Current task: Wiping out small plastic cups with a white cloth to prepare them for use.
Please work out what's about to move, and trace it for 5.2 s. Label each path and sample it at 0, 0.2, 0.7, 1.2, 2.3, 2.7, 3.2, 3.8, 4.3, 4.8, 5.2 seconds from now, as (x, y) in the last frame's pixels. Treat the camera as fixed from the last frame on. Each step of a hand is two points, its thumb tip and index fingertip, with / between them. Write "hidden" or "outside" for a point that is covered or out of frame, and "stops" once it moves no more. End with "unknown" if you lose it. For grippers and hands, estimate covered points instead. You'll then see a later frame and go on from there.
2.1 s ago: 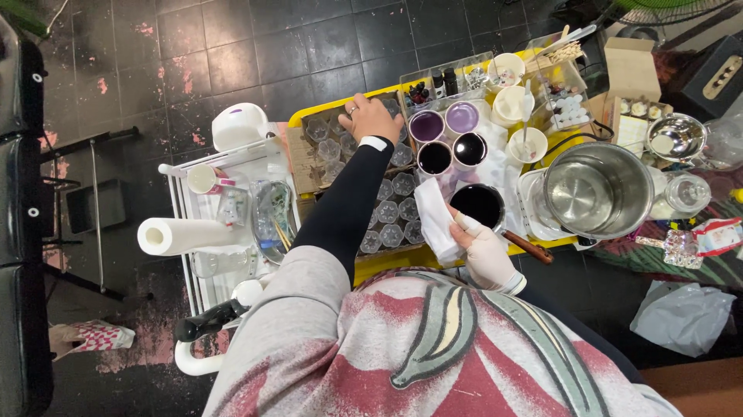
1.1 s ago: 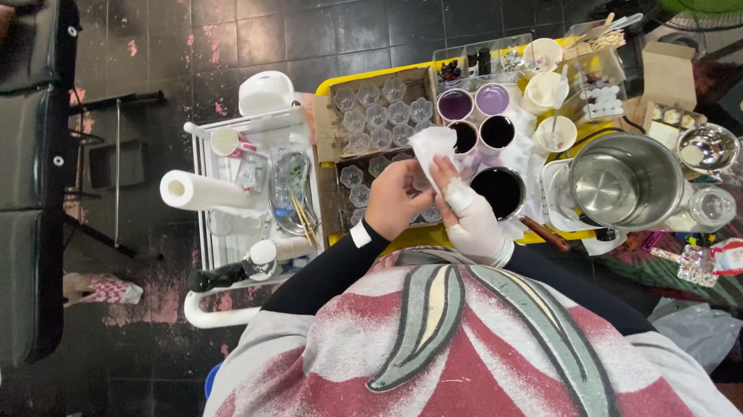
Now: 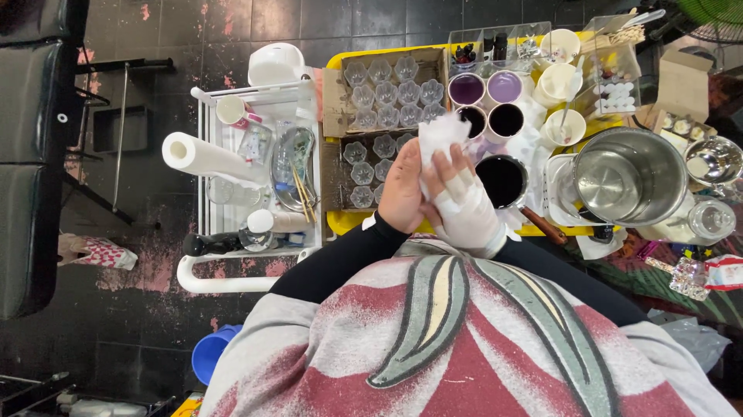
white cloth: (441, 141) (427, 124) (411, 144) (393, 160) (409, 132) (443, 166) (432, 152) (420, 142) (469, 163) (458, 211) (475, 182)
small clear plastic cup: (422, 169) (420, 165) hidden hidden hidden (395, 144) hidden hidden (420, 140) (458, 182) (447, 94)
left hand: (408, 148)/(436, 140) (399, 144)/(424, 128) (404, 146)/(433, 138) (373, 136)/(395, 121) (391, 118)/(432, 118) (367, 109)/(402, 113) (402, 117)/(439, 133) (381, 136)/(425, 124) (427, 152)/(427, 117) (464, 194)/(465, 163) (460, 105)/(453, 69)
right hand: (426, 205)/(420, 171) (428, 186)/(435, 136) (423, 198)/(407, 169) (418, 199)/(401, 175) (422, 183)/(412, 148) (459, 189)/(443, 173) (422, 202)/(422, 166) (429, 191)/(422, 157) (501, 165)/(478, 148) (464, 183)/(448, 169) (512, 185)/(477, 172)

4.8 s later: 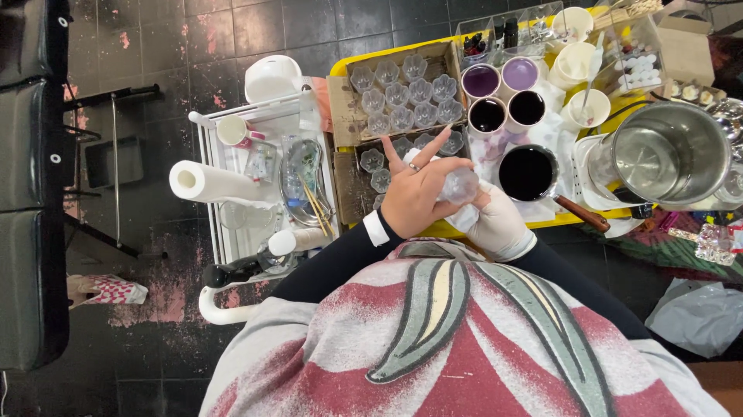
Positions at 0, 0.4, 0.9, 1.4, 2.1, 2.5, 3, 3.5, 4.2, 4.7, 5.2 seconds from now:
white cloth: (462, 213) (475, 183) (487, 191) (477, 196) (484, 185) (477, 151) (436, 136) (428, 144) (454, 160) (457, 200) (469, 158)
small clear plastic cup: (459, 185) (437, 96) (414, 68) (416, 69) (405, 70) stops
small clear plastic cup: (443, 88) hidden hidden hidden (423, 76) (417, 132) (414, 167) (407, 160) (396, 150) (392, 157) (389, 164)
left hand: (466, 197)/(463, 167) (451, 108)/(439, 73) (426, 79)/(409, 57) (430, 83)/(406, 64) (429, 94)/(404, 81) (424, 143)/(417, 126) (421, 159)/(429, 145) (418, 167)/(431, 145) (377, 142)/(391, 114) (439, 192)/(449, 167) (390, 159)/(392, 137)
right hand: (465, 185)/(447, 173) (513, 182)/(477, 172) (524, 187)/(494, 181) (507, 190)/(485, 187) (514, 182)/(491, 177) (491, 175)/(483, 153) (431, 202)/(433, 156) (425, 200)/(432, 158) (478, 160)/(462, 138) (463, 171)/(439, 160) (490, 158)/(471, 132)

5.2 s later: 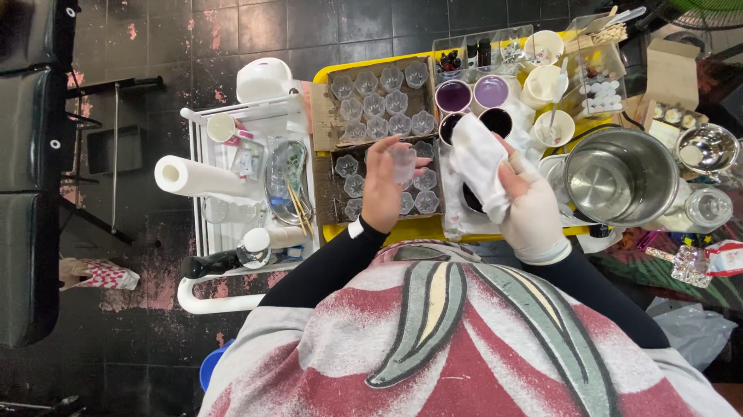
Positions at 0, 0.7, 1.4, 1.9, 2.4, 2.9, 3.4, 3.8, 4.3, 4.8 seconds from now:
white cloth: (479, 163) (454, 146) (454, 172) (432, 158) (407, 166) (462, 168) (429, 141) (428, 177) (455, 180) (442, 171)
small clear plastic cup: (402, 162) (404, 163) (407, 164) (398, 159) (390, 154) (383, 150) (396, 155) (408, 159) (432, 184) (431, 195)
left hand: (399, 160)/(402, 137) (438, 172)/(461, 144) (389, 155)/(407, 142) (397, 143)/(419, 123) (389, 140)/(438, 122) (345, 141)/(396, 132) (383, 149)/(423, 141) (375, 144)/(413, 140) (454, 195)/(441, 165) (453, 214)/(447, 183)
right hand: (501, 165)/(483, 138) (443, 199)/(453, 151) (472, 182)/(457, 154) (433, 209)/(420, 177) (438, 196)/(420, 166) (492, 161)/(468, 147) (433, 197)/(420, 165) (433, 217)/(414, 197) (473, 175)/(449, 157) (478, 167)/(448, 145)

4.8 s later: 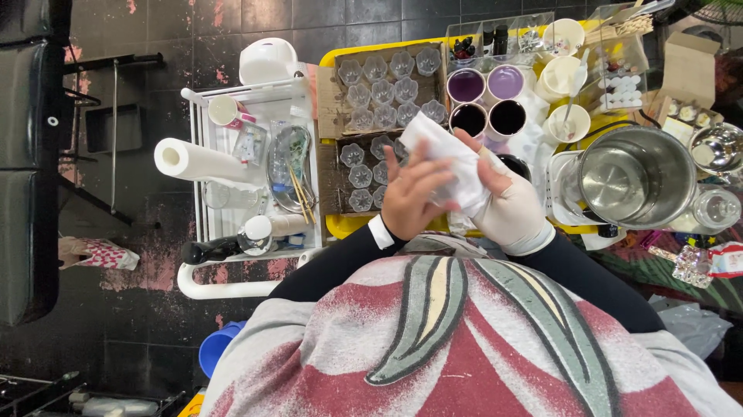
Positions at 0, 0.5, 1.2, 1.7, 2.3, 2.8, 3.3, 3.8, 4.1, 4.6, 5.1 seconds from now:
white cloth: (450, 161) (487, 173) (499, 193) (497, 194) (496, 193) (493, 194) (486, 195) (495, 180) (474, 132) (456, 126) (426, 169)
small clear plastic cup: (439, 185) (430, 93) (463, 46) (459, 61) stops
small clear plastic cup: (405, 90) hidden hidden hidden hidden hidden (411, 86) (410, 92) (442, 141) (429, 142) (416, 143)
left hand: (460, 206)/(455, 174) (441, 115)/(412, 72) (448, 87)/(430, 50) (447, 93)/(431, 55) (450, 99)/(423, 60) (436, 93)/(415, 67) (425, 101)/(395, 83) (424, 100)/(403, 89) (443, 158)/(446, 112) (422, 139)/(453, 127) (384, 125)/(430, 119)
right hand: (488, 158)/(458, 135) (517, 173)/(499, 153) (522, 192)/(517, 175) (519, 194)/(512, 178) (514, 193)/(508, 178) (512, 193)/(504, 178) (505, 194)/(495, 181) (515, 184)/(504, 167) (482, 173)/(481, 148) (441, 186)/(436, 150) (426, 212)/(412, 184)

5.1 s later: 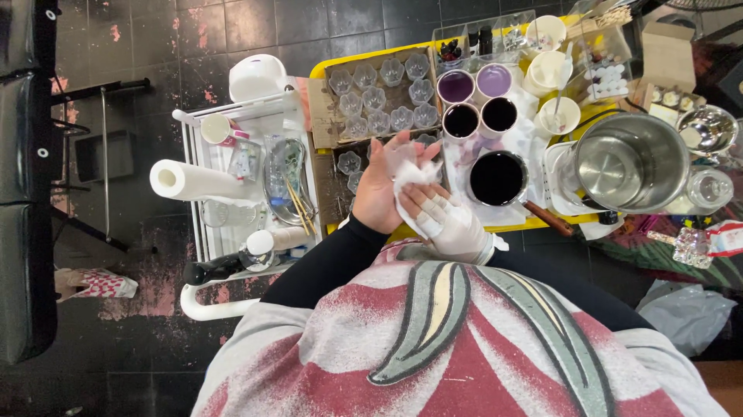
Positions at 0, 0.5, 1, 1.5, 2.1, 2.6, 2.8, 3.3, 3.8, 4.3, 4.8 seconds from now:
white cloth: (414, 183) (440, 157) (433, 182) (435, 181) (422, 189) (418, 194) (425, 181) (423, 194) (423, 186) (458, 146) (437, 176)
small clear plastic cup: (402, 159) (391, 148) hidden hidden (406, 175) (403, 179) hidden hidden hidden (416, 173) hidden
left hand: (369, 144)/(413, 135) (368, 149)/(383, 128) (415, 158)/(438, 159) (411, 156)/(436, 154) (396, 154)/(426, 155) (401, 154)/(426, 167) (398, 151)/(431, 163) (416, 158)/(438, 165) (403, 152)/(431, 155) (396, 148)/(430, 153) (414, 159)/(432, 153)
right hand: (417, 225)/(401, 199) (462, 171)/(446, 155) (426, 199)/(436, 157) (443, 163)/(439, 152) (413, 201)/(418, 168) (406, 208)/(416, 177) (422, 185)/(424, 167) (411, 203)/(428, 167) (417, 194)/(424, 167) (467, 145)/(456, 126) (420, 194)/(437, 151)

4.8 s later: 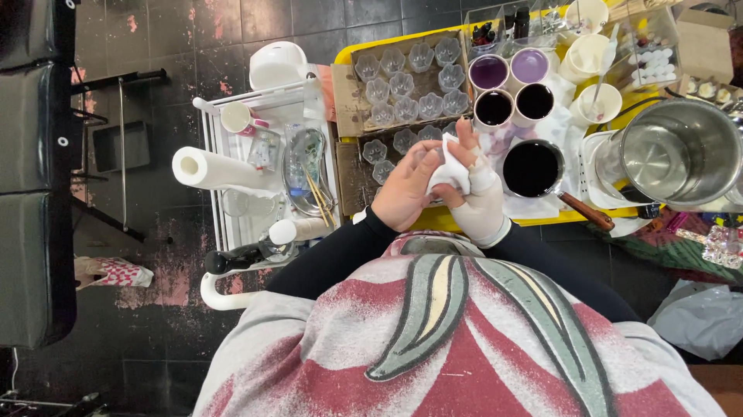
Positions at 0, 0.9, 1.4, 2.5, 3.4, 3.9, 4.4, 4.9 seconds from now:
white cloth: (449, 170) (441, 175) (479, 142) (454, 188) (484, 174) (446, 191) (440, 184) (437, 187)
small clear plastic cup: hidden hidden (428, 171) (440, 168) (420, 159) (441, 166) (437, 158) (432, 159)
left hand: (426, 153)/(444, 146) (421, 152)/(436, 156) (422, 151)/(437, 145) (431, 156)/(455, 149) (393, 136)/(426, 138) (428, 151)/(447, 151) (417, 149)/(435, 141) (414, 154)/(434, 134)
right hand: (432, 188)/(450, 145) (440, 169)/(433, 155) (479, 138)/(455, 132) (442, 190)/(450, 153) (477, 165)/(485, 152) (429, 189)/(460, 164) (435, 181)/(458, 168) (435, 178)/(460, 168)

